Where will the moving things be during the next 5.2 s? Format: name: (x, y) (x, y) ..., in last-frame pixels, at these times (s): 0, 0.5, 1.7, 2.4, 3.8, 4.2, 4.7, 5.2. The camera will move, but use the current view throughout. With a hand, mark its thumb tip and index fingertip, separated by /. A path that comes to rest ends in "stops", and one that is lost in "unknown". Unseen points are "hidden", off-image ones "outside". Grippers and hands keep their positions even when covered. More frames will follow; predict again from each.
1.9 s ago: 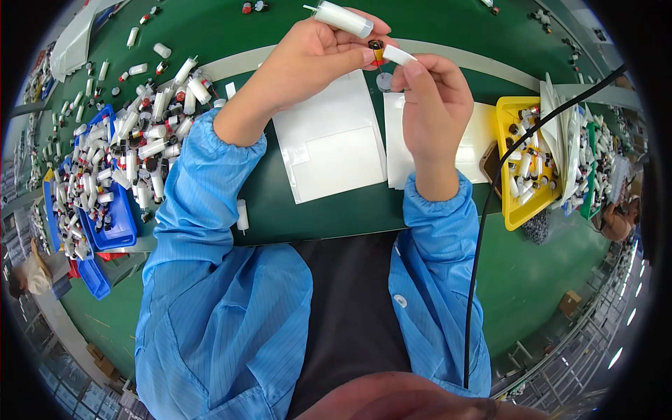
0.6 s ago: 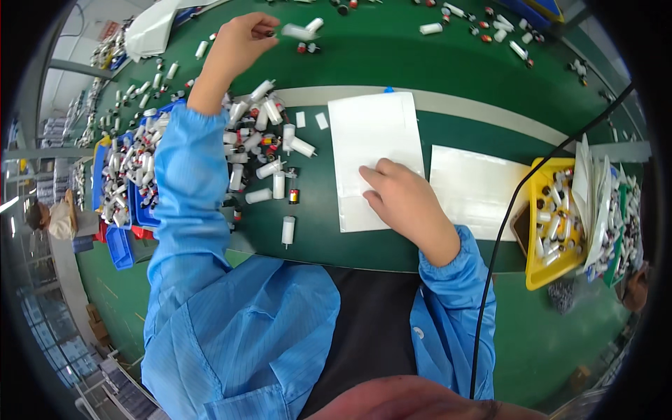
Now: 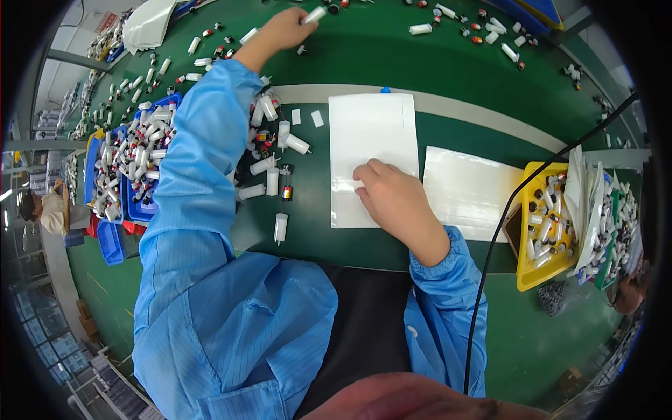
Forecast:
white cylinder with wired battery: (315, 15) (368, 16) (407, 75) (417, 103) hidden hidden hidden hidden
white cylinder with wired battery: hidden hidden hidden hidden outside outside (393, 62) (425, 73)
small white adhesive strip: hidden hidden (442, 120) (426, 127) hidden hidden hidden hidden
small white adhesive strip: hidden hidden hidden hidden hidden hidden (443, 122) (464, 113)
left hand: (319, 27)/(309, 23) (350, 6)/(377, 23) (413, 111)/(426, 91) (416, 133)/(437, 118) (294, 9)/outside outside (393, 53)/(418, 61) (430, 113)/(440, 87)
right hand: (364, 190)/(367, 183) (375, 163)/(392, 151) (450, 132)/(455, 124) (435, 130)/(438, 124) (372, 190)/(373, 177) (372, 184)/(380, 166) (409, 139)/(451, 125) (440, 127)/(468, 121)

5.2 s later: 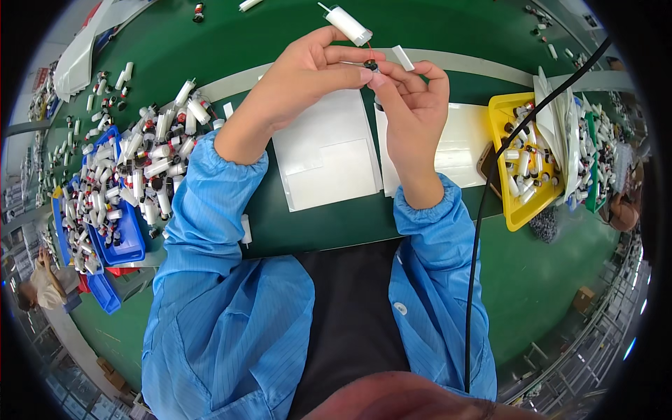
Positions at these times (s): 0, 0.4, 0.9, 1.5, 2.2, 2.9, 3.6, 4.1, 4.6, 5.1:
white cylinder with wired battery: (348, 25) (342, 28) (330, 23) (350, 42) (324, 49) (334, 62) (333, 64) (329, 55) (335, 50) (282, 24)
smartphone: (488, 167) (488, 167) (488, 167) (488, 167) (488, 167) (491, 157) (480, 187) (481, 162) (440, 86) (444, 94)
small white adhesive strip: (403, 58) (393, 56) (399, 55) (375, 79) (360, 68) (368, 78) (365, 78) (363, 71) (365, 64) (325, 30)
left hand: (362, 66)/(370, 37) (364, 65)/(365, 31) (358, 59)/(364, 26) (365, 76)/(378, 45) (350, 72)/(357, 49) (360, 78)/(369, 61) (357, 81)/(367, 66) (357, 69)/(366, 55) (358, 62)/(368, 50) (312, 33)/(319, 14)
right hand: (379, 78)/(410, 65) (368, 85)/(402, 62) (383, 80)/(409, 61) (390, 80)/(387, 74) (371, 76)/(375, 70) (486, 170)/(484, 137) (485, 199)/(479, 162) (476, 167)/(475, 123) (431, 86)/(449, 51) (321, 100)/(334, 68)

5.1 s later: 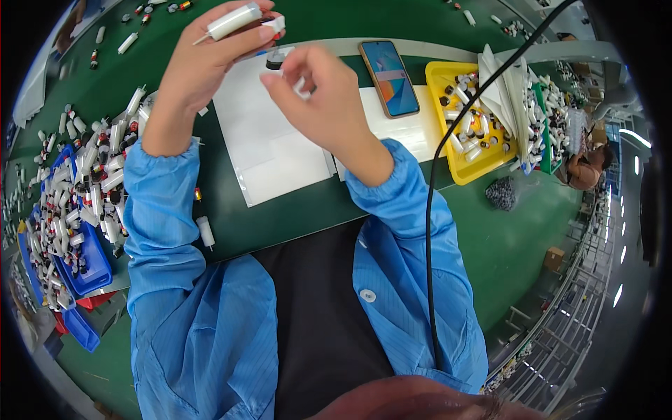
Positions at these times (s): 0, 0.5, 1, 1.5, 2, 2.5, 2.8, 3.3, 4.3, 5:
white cylinder with wired battery: (233, 21) (268, 42) (87, 84) hidden hidden hidden hidden hidden hidden hidden
white cylinder with wired battery: hidden hidden hidden hidden (178, 17) (216, 15) (206, 17) (223, 24) (236, 17) (258, 34)
small white adhesive strip: hidden hidden hidden hidden hidden hidden hidden (292, 16) (329, 12) (294, 58)
left hand: (262, 27)/(268, 9) (295, 50)/(300, 33) (92, 78)/(93, 59) (108, 44)/(99, 51) outside (199, 3)/(235, 5) (192, 3)/(225, 4) (211, 12)/(243, 10) (274, 38)/(284, 17) (289, 57)/(300, 42)
right hand: (271, 91)/(283, 59) (295, 60)/(309, 33) (284, 85)/(280, 69) (296, 152)/(282, 141) (291, 162)/(274, 144) (289, 160)/(283, 151) (291, 161)/(286, 149) (281, 68)/(299, 37) (314, 47)/(337, 22) (307, 56)/(305, 52)

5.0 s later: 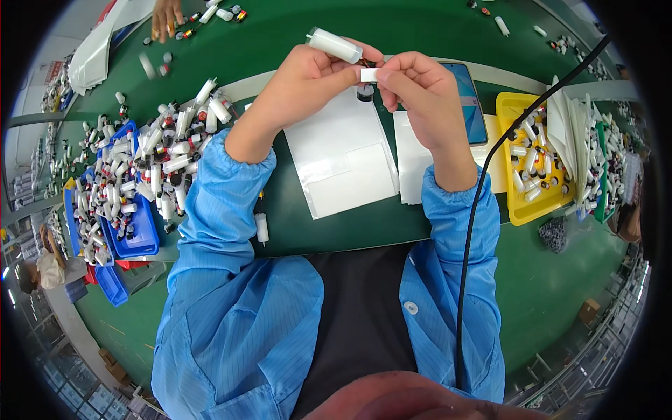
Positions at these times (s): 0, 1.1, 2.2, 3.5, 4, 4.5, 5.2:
white cylinder with wired battery: (335, 45) (198, 39) hidden hidden hidden hidden hidden
white cylinder with wired battery: hidden hidden outside (339, 26) (361, 42) (342, 49) (359, 99)
small white adhesive strip: hidden hidden hidden (388, 69) (375, 79) (380, 83) (351, 132)
left hand: (366, 73)/(376, 59) (181, 68)/(180, 47) outside (363, 67)/(377, 39) (373, 82)/(388, 52) (371, 84)/(387, 64) (174, 45)/(168, 33)
right hand: (383, 75)/(381, 70) (355, 161)/(348, 146) (356, 155)/(366, 132) (398, 78)/(400, 68) (384, 79)/(386, 72) (390, 75)/(396, 56) (381, 173)/(373, 166)

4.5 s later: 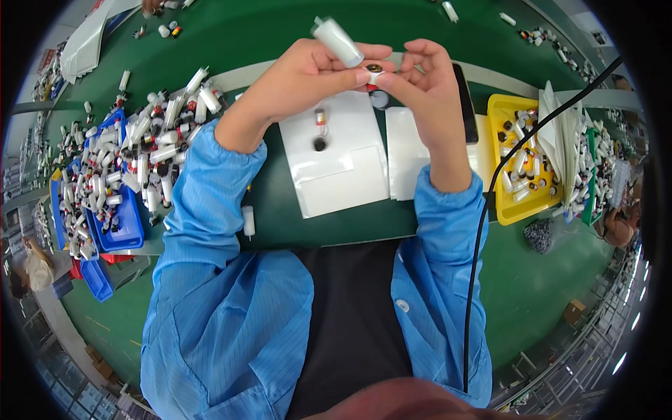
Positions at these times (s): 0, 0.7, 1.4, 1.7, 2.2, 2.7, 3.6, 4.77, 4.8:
white cylinder with wired battery: (338, 42) (351, 93) (214, 4) (179, 32) stops
white cylinder with wired battery: hidden hidden (161, 6) (167, 9) outside (333, 137) (339, 25) (358, 44) (358, 46)
white label backing sheet: (334, 150) (334, 150) (334, 150) (334, 150) (338, 133) (347, 126) (338, 143) stops
small white adhesive strip: (374, 78) (342, 125) hidden hidden hidden hidden hidden hidden hidden
small white adhesive strip: hidden hidden hidden hidden hidden hidden (396, 39) (367, 71) (367, 71)
left hand: (366, 78)/(383, 59) (168, 33)/(162, 20) (239, 25)/(229, 24) (178, 9)/(171, 9) outside (337, 96)/(350, 132) (332, 24)/(374, 45) (365, 76)/(381, 49) (366, 77)/(382, 50)
right hand: (386, 70)/(392, 52) (370, 168)/(364, 160) (368, 167)/(366, 162) (371, 175)/(372, 165) (370, 180)/(374, 176) (370, 168)/(371, 163) (365, 82)/(397, 53) (378, 71)/(380, 66) (377, 71)/(380, 66)

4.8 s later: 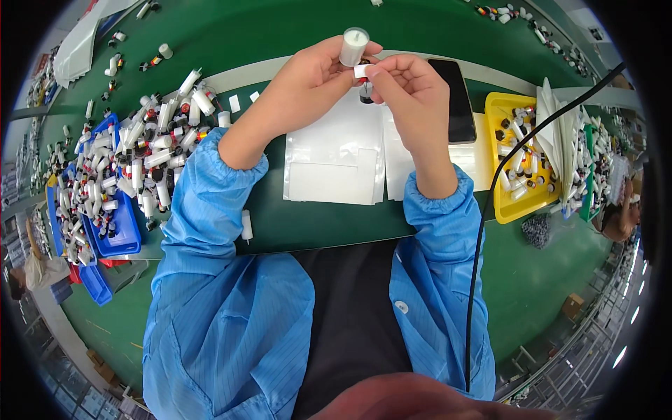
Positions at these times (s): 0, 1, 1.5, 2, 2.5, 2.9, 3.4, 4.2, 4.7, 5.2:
white cylinder with wired battery: (353, 46) (140, 26) hidden hidden hidden hidden hidden hidden hidden hidden
white cylinder with wired battery: hidden hidden outside (261, 8) (346, 114) (344, 108) (344, 153) (331, 23) (346, 30) (373, 56)
white label backing sheet: (334, 144) (332, 128) (336, 128) (335, 129) (333, 145) (333, 145) (334, 137) (332, 147) stops
small white adhesive strip: hidden hidden hidden hidden hidden (360, 171) (382, 152) (388, 50) (356, 79) (352, 76)
left hand: (361, 77)/(378, 49) (195, 35)/(195, 25) outside outside (363, 90)/(352, 121) (352, 123)/(336, 137) (348, 169)/(346, 146) (350, 71)/(361, 45) (353, 73)/(366, 44) (357, 81)/(377, 53)
right hand: (372, 71)/(375, 65) (361, 171)/(356, 152) (361, 185)/(358, 175) (360, 183)/(355, 166) (359, 181)/(356, 172) (368, 174)/(369, 159) (390, 157)/(403, 138) (363, 86)/(401, 52) (367, 79)/(389, 45) (368, 71)/(388, 47)

